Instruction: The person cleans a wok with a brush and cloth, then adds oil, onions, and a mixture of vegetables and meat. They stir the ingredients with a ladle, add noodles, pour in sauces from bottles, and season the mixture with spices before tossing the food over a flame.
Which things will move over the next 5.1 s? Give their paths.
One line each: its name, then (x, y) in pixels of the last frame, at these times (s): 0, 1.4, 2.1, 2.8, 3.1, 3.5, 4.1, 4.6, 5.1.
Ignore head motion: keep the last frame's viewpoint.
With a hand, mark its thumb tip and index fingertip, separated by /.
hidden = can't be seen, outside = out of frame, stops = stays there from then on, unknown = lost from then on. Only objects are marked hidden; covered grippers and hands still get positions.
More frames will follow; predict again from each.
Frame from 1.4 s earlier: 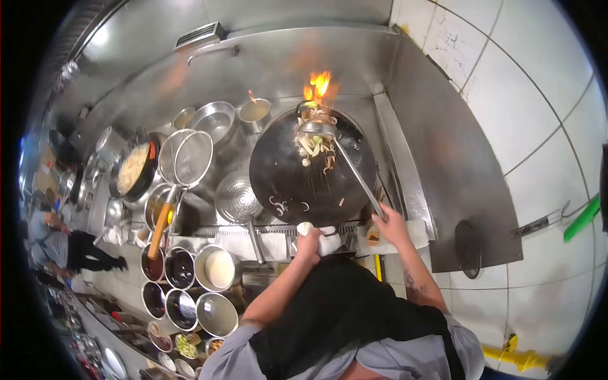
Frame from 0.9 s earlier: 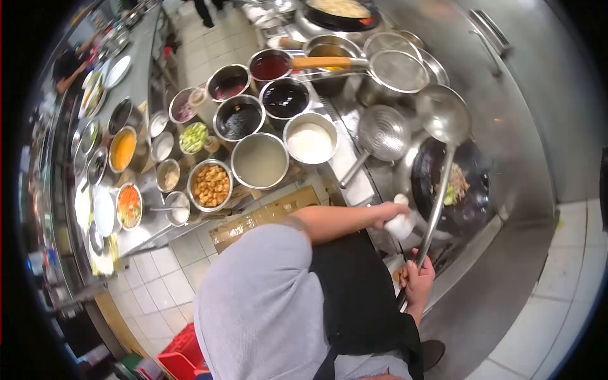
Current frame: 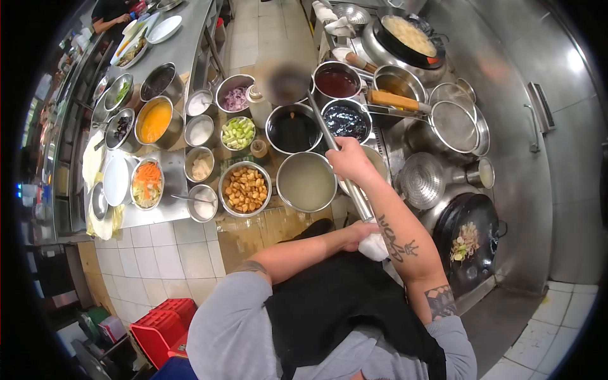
black wok: (467, 243) (486, 260) (487, 271) (497, 253) stops
long steel ladle: (326, 133) (468, 281) (462, 293) (485, 289) (530, 195) (532, 141) (501, 185) (499, 168) (507, 162)
white cloth: (373, 245) (442, 271) (436, 275) (420, 273) (421, 255) (410, 227) (380, 227) (370, 234) (372, 232)
steel swivel faucet spout: (533, 126) (533, 126) (533, 126) (533, 126) (533, 126) (534, 127) (537, 141) stops
left hand: (385, 225)/(390, 227) (454, 265)/(451, 266) (447, 270)/(442, 269) (433, 267)/(425, 271) (430, 249)/(428, 251) (413, 219)/(414, 218) (379, 219)/(381, 214) (368, 227)/(371, 221) (369, 225)/(371, 218)
right hand: (330, 154)/(329, 154) (452, 299)/(460, 294) (435, 323)/(445, 317) (421, 316)/(435, 312) (495, 239)/(509, 232) (524, 167)/(531, 160) (482, 186)/(481, 186) (503, 159)/(503, 162) (510, 154)/(512, 158)

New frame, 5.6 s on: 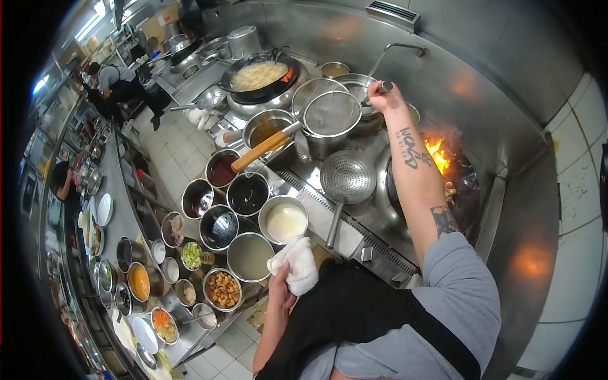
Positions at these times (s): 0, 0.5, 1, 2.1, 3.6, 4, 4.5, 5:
long steel ladle: (380, 91) (379, 89) (380, 88) (400, 101) (433, 165) (404, 129) (374, 109) (369, 107)
white cloth: (297, 264) (297, 264) (296, 263) (352, 247) (414, 248) (378, 248) (359, 239) (356, 236)
left hand: (286, 264)/(291, 254) (286, 263)/(290, 253) (286, 263)/(290, 253) (352, 247)/(356, 237) (418, 236)/(421, 238) (381, 239)/(384, 238) (360, 231)/(365, 228) (358, 228)/(363, 224)
right hand: (379, 81)/(383, 82) (382, 76)/(387, 78) (383, 73)/(388, 75) (423, 96)/(428, 99) (426, 210)/(432, 196) (403, 148)/(405, 149) (375, 120)/(374, 123) (371, 113)/(372, 116)

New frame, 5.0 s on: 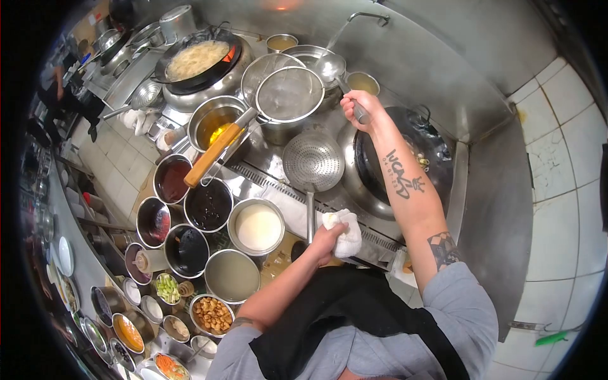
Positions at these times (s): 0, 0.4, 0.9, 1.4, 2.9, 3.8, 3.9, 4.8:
long steel ladle: (344, 87) (338, 91) (332, 80) (354, 57) (331, 70) (369, 75) (389, 85) (447, 211)
white cloth: (345, 233) (343, 233) (335, 234) (332, 234) (330, 237) (343, 240) (359, 236) (400, 213)
left hand: (346, 225)/(349, 218) (343, 227)/(345, 219) (337, 229)/(339, 222) (328, 228)/(325, 221) (330, 233)/(330, 222) (349, 244)/(350, 229) (365, 239)/(365, 226) (408, 203)/(403, 203)
right hand: (346, 94)/(349, 98) (339, 86)/(343, 89) (357, 67)/(357, 70) (343, 50)/(338, 50) (355, 55)/(346, 60) (393, 65)/(382, 64) (414, 81)/(395, 79) (437, 254)/(440, 237)

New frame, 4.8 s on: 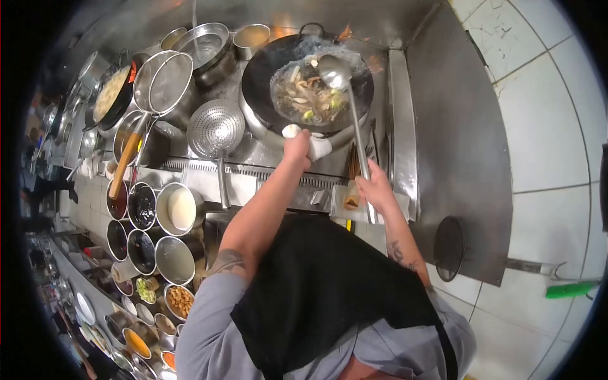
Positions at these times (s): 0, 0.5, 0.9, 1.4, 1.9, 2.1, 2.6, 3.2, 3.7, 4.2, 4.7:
long steel ladle: (355, 123) (360, 115) (356, 117) (304, 119) (211, 56) (202, 57) (196, 36) (188, 41) (175, 37) (178, 31) (219, 39)
white cloth: (313, 144) (293, 185) (301, 192) (294, 193) stops
left hand: (308, 131)/(308, 133) (302, 189)/(292, 176) (297, 197)/(284, 175) (266, 208)/(257, 188) (214, 287)/(210, 279) (232, 322)/(233, 319) (258, 322)/(259, 323) (264, 328)/(268, 330) (249, 321)/(251, 321) (254, 325)/(257, 326) (242, 315)/(244, 317)
right hand: (358, 180)/(360, 158) (365, 179)/(370, 160) (356, 192)/(363, 173) (307, 196)/(309, 178) (213, 76)/(213, 78) (202, 67)/(202, 69) (202, 14)/(204, 14) (192, 17)/(188, 25) (175, 17)/(180, 17) (180, 10)/(185, 10) (241, 22)/(245, 26)

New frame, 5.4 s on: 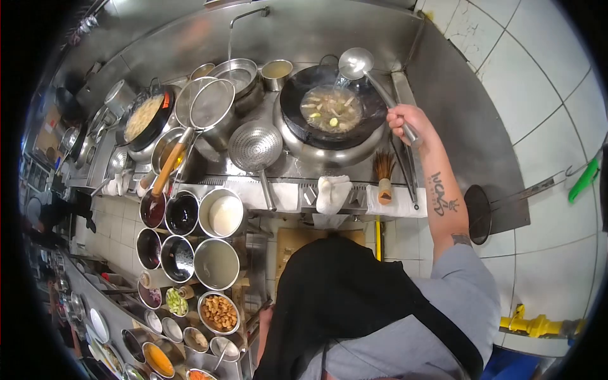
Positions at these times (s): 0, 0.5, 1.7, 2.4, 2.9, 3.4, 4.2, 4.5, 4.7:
long steel ladle: (380, 91) (409, 83) (356, 119) (351, 120) (348, 118) stops
left hand: (274, 302)/(272, 303) (289, 296)/(288, 296) (304, 292)/(303, 294) (303, 295)/(304, 297) (304, 301)/(305, 302) (302, 299)/(303, 301) (301, 301)/(302, 303) stops
right hand: (392, 110)/(394, 112) (428, 89)/(416, 89) (370, 144)/(363, 136) (368, 150)/(367, 138) (365, 149)/(364, 137) (361, 149)/(358, 137) (361, 149)/(359, 137) (358, 151)/(356, 141) (357, 149)/(353, 140)

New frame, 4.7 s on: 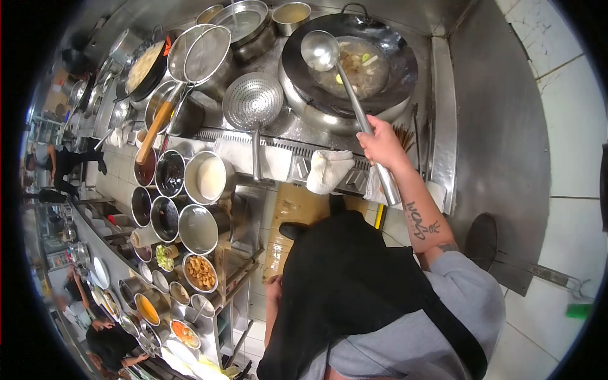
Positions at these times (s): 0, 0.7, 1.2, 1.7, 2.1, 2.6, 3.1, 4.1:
long steel ladle: (351, 93) (422, 45) (379, 101) (362, 107) (368, 96) (388, 112) (396, 113) (253, 158)
steel vegetable bowl: (185, 333) (185, 333) (185, 333) (187, 334) (183, 325) (276, 82) (325, 16) (199, 333)
left hand: (280, 275)/(282, 276) (286, 274)/(287, 275) (228, 318)/(229, 316) (198, 340)/(201, 338) (195, 345)/(194, 342) (260, 102)/(260, 106) (316, 39)/(317, 36) (213, 349)/(213, 347)
right hand: (359, 136)/(358, 121) (414, 62)/(417, 58) (392, 131)/(391, 109) (372, 139)/(377, 118) (379, 138)/(381, 118) (387, 143)/(392, 127) (392, 158)/(402, 138) (304, 203)/(293, 188)

